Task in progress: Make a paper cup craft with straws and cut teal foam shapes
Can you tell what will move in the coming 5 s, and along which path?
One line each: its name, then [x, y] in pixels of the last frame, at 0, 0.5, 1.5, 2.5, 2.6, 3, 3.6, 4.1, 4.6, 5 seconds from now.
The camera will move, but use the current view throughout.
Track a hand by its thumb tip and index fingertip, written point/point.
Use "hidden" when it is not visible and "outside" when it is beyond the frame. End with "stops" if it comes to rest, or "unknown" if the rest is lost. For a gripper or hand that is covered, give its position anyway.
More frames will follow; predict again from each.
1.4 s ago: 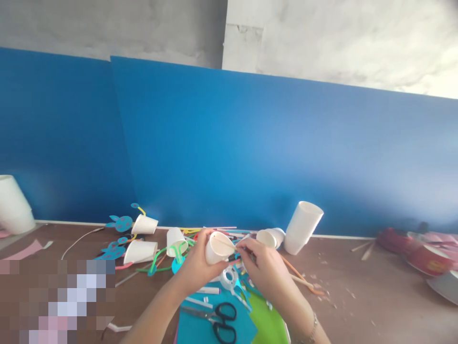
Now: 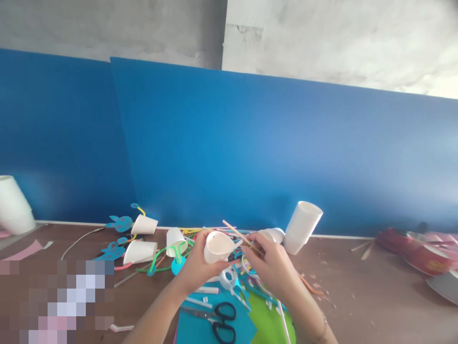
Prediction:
white paper cup: [218, 247] [228, 263] [229, 265] [209, 238] [213, 239] [215, 242] [217, 243] stops
thin wooden stick: [245, 240] [235, 245] [239, 247] [248, 254] [244, 254] [241, 266] [243, 252] [242, 249] [244, 258] [243, 255]
left hand: [227, 263]/[217, 236] [235, 288]/[228, 253] [235, 291]/[227, 255] [220, 248]/[207, 222] [223, 251]/[209, 223] [220, 256]/[208, 223] [222, 257]/[212, 228] [222, 256]/[216, 234] [222, 261]/[217, 234] [224, 260]/[218, 236]
right hand: [246, 246]/[241, 245] [230, 251]/[228, 256] [232, 254]/[229, 258] [229, 245]/[230, 252] [225, 245]/[227, 250] [224, 245]/[233, 255] [226, 249]/[229, 254] [226, 251]/[229, 257] stops

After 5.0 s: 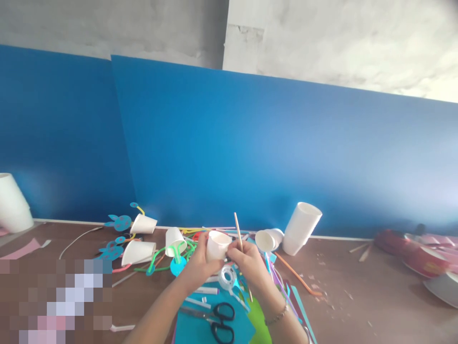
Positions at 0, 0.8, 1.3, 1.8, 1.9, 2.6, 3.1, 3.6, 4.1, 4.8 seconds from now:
white paper cup: [218, 246] [215, 252] [216, 253] [218, 255] [218, 254] [217, 256] [217, 254] [218, 248] [218, 246] [213, 241]
thin wooden stick: [243, 255] [248, 243] [243, 256] [245, 262] [245, 262] [246, 259] [247, 258] [247, 254] [244, 249] [242, 251]
left hand: [224, 260]/[218, 236] [218, 255]/[219, 241] [222, 256]/[221, 240] [222, 260]/[222, 242] [222, 259]/[223, 242] [221, 259]/[225, 247] [220, 258]/[226, 248] [224, 263]/[219, 235] [224, 262]/[218, 230] [220, 256]/[214, 228]
right hand: [229, 252]/[231, 257] [243, 246]/[244, 253] [222, 251]/[224, 252] [227, 253]/[231, 255] [227, 254]/[231, 255] [224, 258]/[228, 261] [224, 256]/[229, 261] [231, 249]/[226, 240] [245, 249]/[240, 252] [248, 257]/[241, 258]

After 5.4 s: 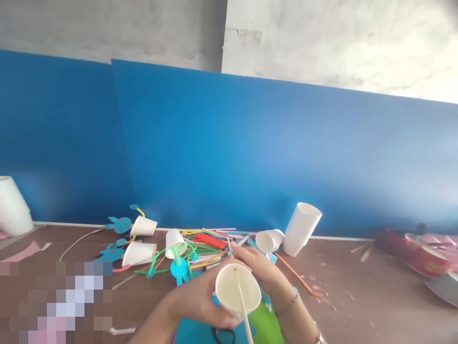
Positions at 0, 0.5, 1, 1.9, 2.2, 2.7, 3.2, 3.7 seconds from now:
white paper cup: [237, 292] [219, 271] [207, 247] [207, 246] [206, 241] [209, 241] [215, 245] [213, 243]
thin wooden stick: [248, 281] [274, 230] [273, 254] [259, 252] [252, 287] [243, 290] [245, 292] [240, 291]
left hand: [235, 331]/[249, 275] [217, 288]/[230, 254] [213, 245]/[211, 231] [214, 248]/[209, 233] [214, 246]/[207, 229] [215, 251]/[209, 229] [224, 257]/[218, 234] [216, 259]/[214, 232]

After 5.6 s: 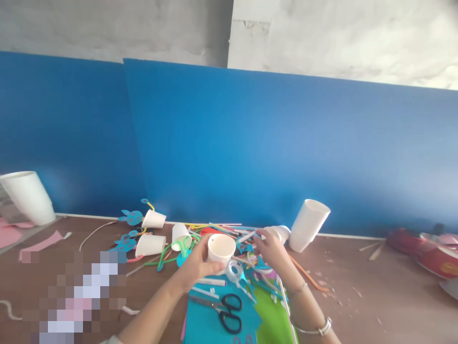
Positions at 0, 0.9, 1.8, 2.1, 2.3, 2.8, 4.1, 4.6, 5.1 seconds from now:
white paper cup: [220, 252] [212, 256] [204, 238] [204, 229] [202, 228] stops
thin wooden stick: hidden [235, 234] [236, 231] [262, 235] [253, 276] [249, 268] stops
black-handled scissors: [220, 309] [220, 309] [220, 309] [220, 309] [220, 309] [214, 305] [213, 259] stops
left hand: [226, 264]/[223, 238] [221, 265]/[210, 244] [202, 228]/[207, 229] [201, 217]/[205, 220] [199, 218]/[203, 219] [194, 218]/[200, 221] [196, 216]/[203, 225] stops

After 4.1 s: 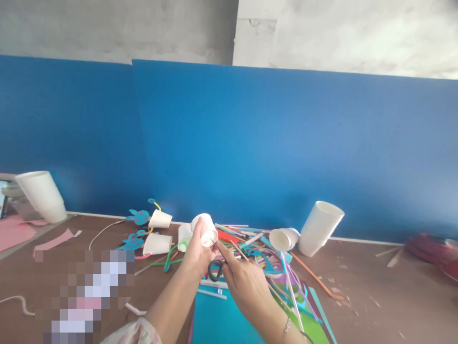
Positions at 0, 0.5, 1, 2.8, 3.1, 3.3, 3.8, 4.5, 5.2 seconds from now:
white paper cup: [205, 230] [205, 230] [205, 230] [206, 230] [189, 223] [196, 223] [222, 234] [231, 241] [234, 246]
thin wooden stick: [256, 270] [256, 270] [256, 270] [256, 270] [256, 270] [256, 270] [259, 270] [264, 242] [271, 249]
black-handled scissors: [220, 262] [221, 262] [218, 261] [230, 249] [223, 289] [222, 312] stops
left hand: [202, 217]/[209, 226] [203, 217]/[210, 226] [205, 218]/[212, 226] [207, 219]/[211, 226] [193, 214]/[193, 217] [200, 214]/[199, 217] [234, 243]/[223, 224] [235, 248]/[229, 227] [238, 252]/[235, 232]
right hand: [230, 264]/[219, 243] [227, 264]/[217, 245] [227, 265]/[218, 247] [224, 250]/[213, 255] [231, 288]/[225, 276] [236, 327]/[222, 300] [257, 265]/[251, 266] [262, 233]/[253, 243] [249, 242]/[243, 256]

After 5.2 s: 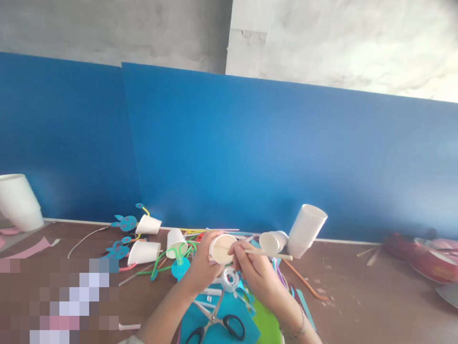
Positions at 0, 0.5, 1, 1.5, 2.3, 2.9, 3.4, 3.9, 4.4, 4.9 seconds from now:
white paper cup: [223, 250] [227, 256] [230, 255] [190, 224] [214, 242] [210, 241] [210, 241] [207, 239] [204, 236] [212, 240]
thin wooden stick: [256, 252] [245, 248] [243, 253] [222, 249] [223, 222] [228, 222] [196, 261] [223, 240] [245, 224] [231, 227]
left hand: [227, 257]/[225, 236] [231, 263]/[232, 243] [236, 265]/[234, 240] [192, 221]/[195, 221] [212, 230]/[226, 239] [210, 230]/[221, 237] [209, 232]/[221, 244] unknown
right hand: [237, 246]/[231, 260] [233, 242]/[232, 270] [242, 250]/[236, 253] [228, 255]/[225, 271] [219, 257]/[229, 251] [226, 252]/[226, 250] [223, 258]/[218, 258] [220, 258]/[218, 263] [220, 249]/[223, 257] [221, 248]/[227, 252]

